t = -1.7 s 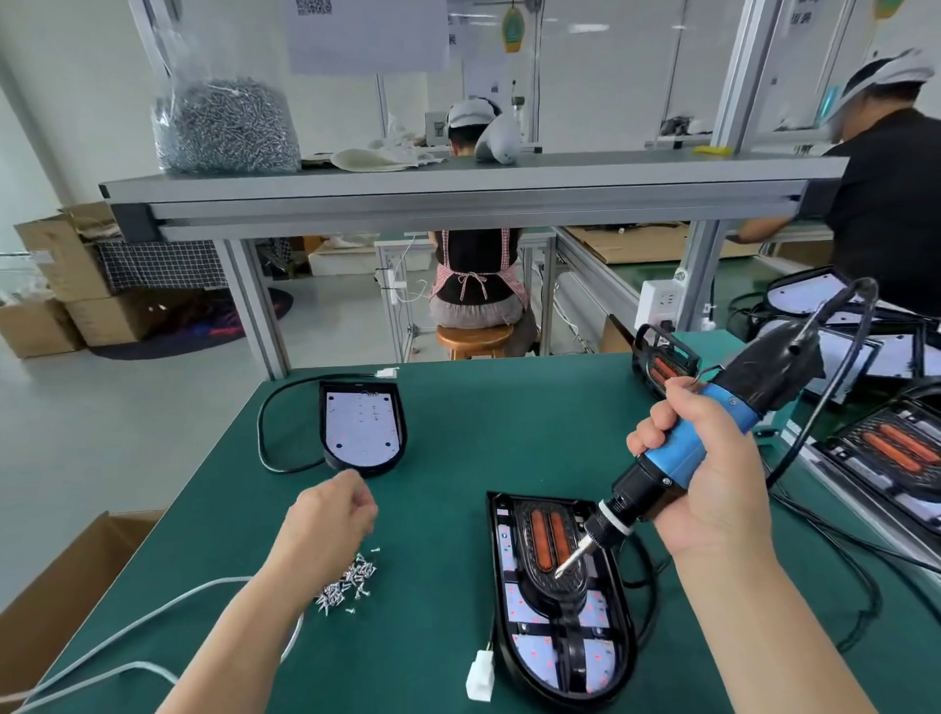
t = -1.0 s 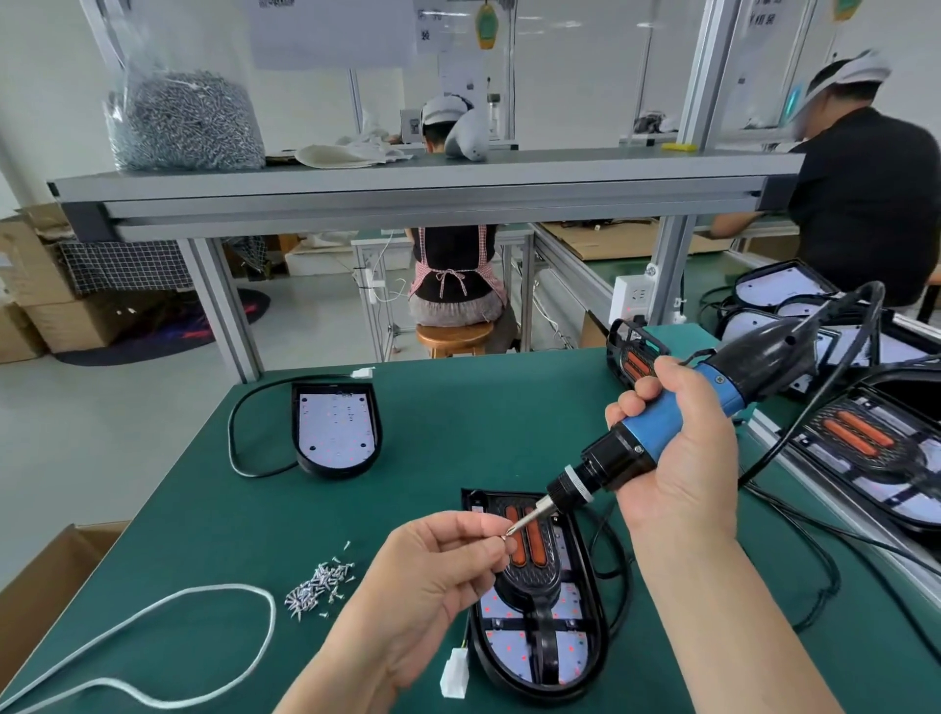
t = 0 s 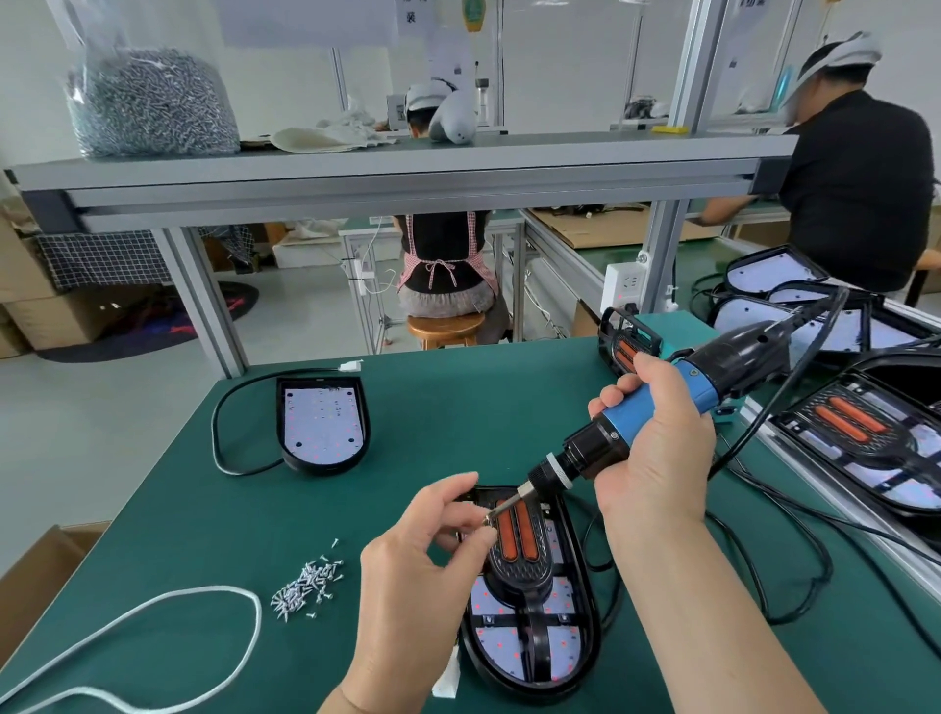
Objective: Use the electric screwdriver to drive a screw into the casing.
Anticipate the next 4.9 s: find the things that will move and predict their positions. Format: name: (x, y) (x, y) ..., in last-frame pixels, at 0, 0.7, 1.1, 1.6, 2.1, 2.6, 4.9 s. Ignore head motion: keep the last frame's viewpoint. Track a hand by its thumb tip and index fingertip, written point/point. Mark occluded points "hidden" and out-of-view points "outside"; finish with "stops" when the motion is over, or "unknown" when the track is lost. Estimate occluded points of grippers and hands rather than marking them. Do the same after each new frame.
blue and black electric screwdriver: (647, 409) (557, 368) (538, 369) (524, 365) (518, 365) (527, 375) hidden
small silver screw: (488, 517) (474, 498) (469, 498) (468, 499) hidden hidden hidden
left hand: (488, 534)/(483, 484) (509, 524)/(479, 504) (507, 523)/(486, 504) stops
right hand: (625, 358)/(641, 369) (525, 340)/(543, 341) (502, 344)/(520, 341) (487, 348)/(502, 345) (480, 359)/(497, 358) (488, 361)/(501, 354) unknown

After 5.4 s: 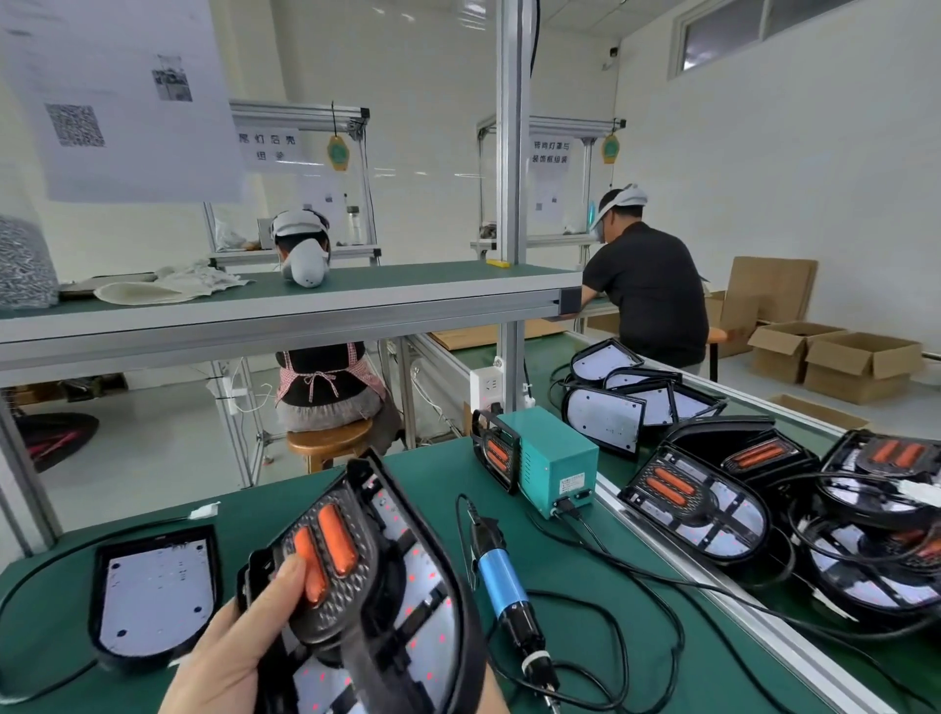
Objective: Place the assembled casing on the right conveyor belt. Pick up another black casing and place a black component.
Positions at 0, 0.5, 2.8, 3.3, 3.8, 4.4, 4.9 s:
assembled black casing with orange strips: hidden (380, 664) hidden hidden hidden (686, 442) hidden

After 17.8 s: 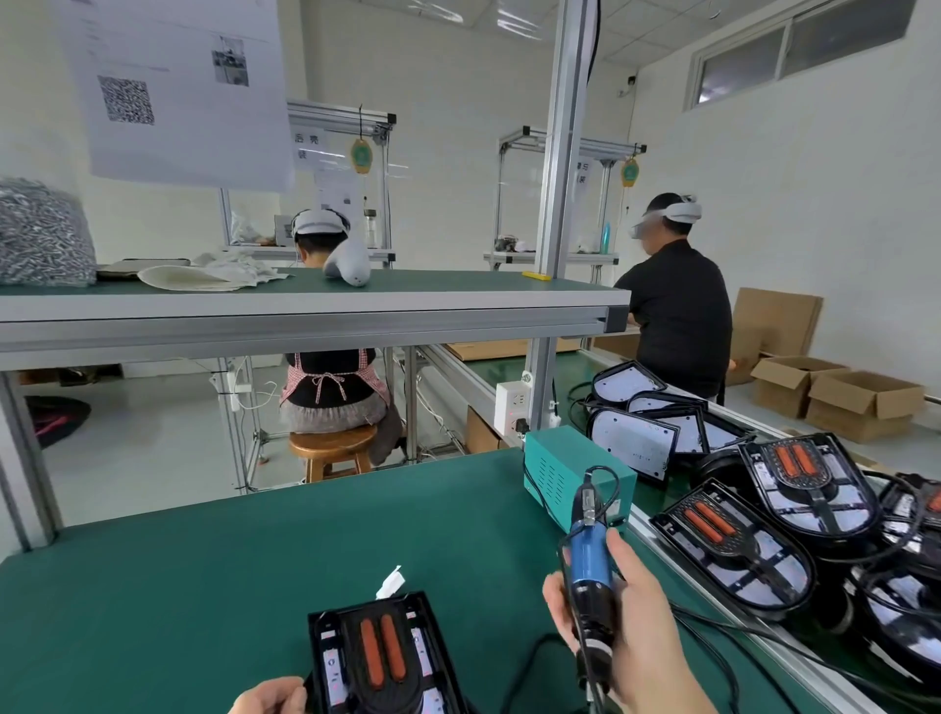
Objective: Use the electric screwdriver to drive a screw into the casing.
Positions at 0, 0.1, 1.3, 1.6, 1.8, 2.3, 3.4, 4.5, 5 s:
blue and black electric screwdriver: hidden hidden hidden (606, 566) (594, 542) (581, 530) (551, 501) (466, 479) (462, 481)
small silver screw: hidden hidden hidden hidden hidden (424, 643) (413, 623) stops

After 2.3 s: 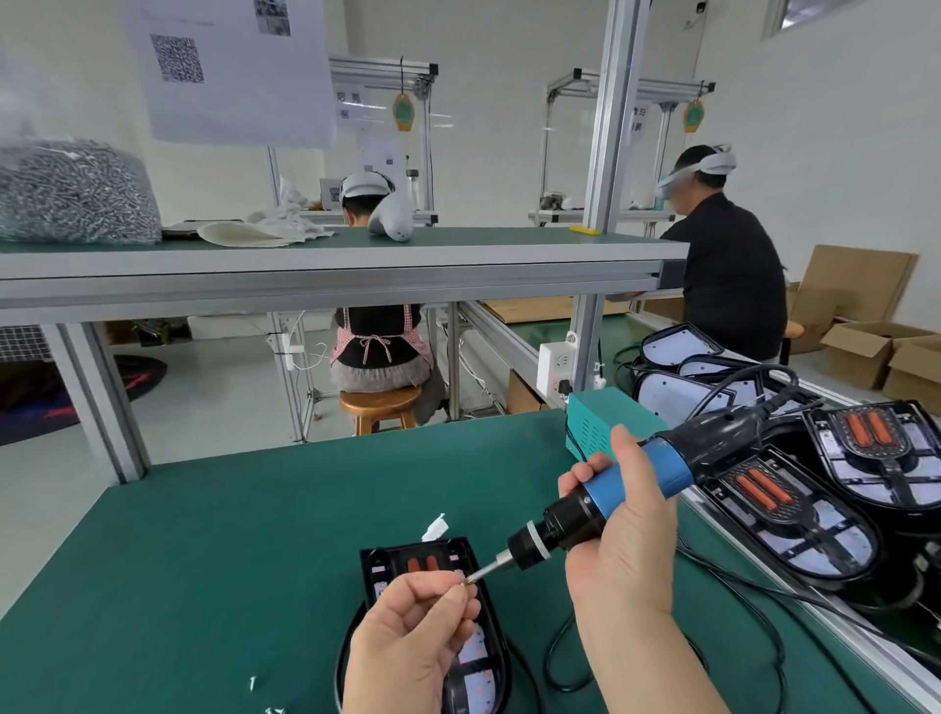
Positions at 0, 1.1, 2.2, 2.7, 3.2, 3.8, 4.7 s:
blue and black electric screwdriver: (625, 486) (594, 457) (508, 433) (503, 435) (497, 434) (475, 433) (573, 454)
small silver screw: (466, 581) (456, 563) (458, 560) (455, 561) (453, 560) hidden hidden
left hand: (463, 599)/(463, 592) (453, 577)/(446, 543) (436, 575)/(378, 591) (433, 574)/(378, 583) (433, 574)/(377, 580) (434, 575)/(380, 581) (285, 592)/(263, 610)
right hand: (609, 428)/(618, 438) (577, 404)/(591, 420) (480, 398)/(498, 395) (474, 403)/(491, 399) (464, 408)/(483, 407) (439, 425)/(455, 416) (570, 398)/(568, 410)

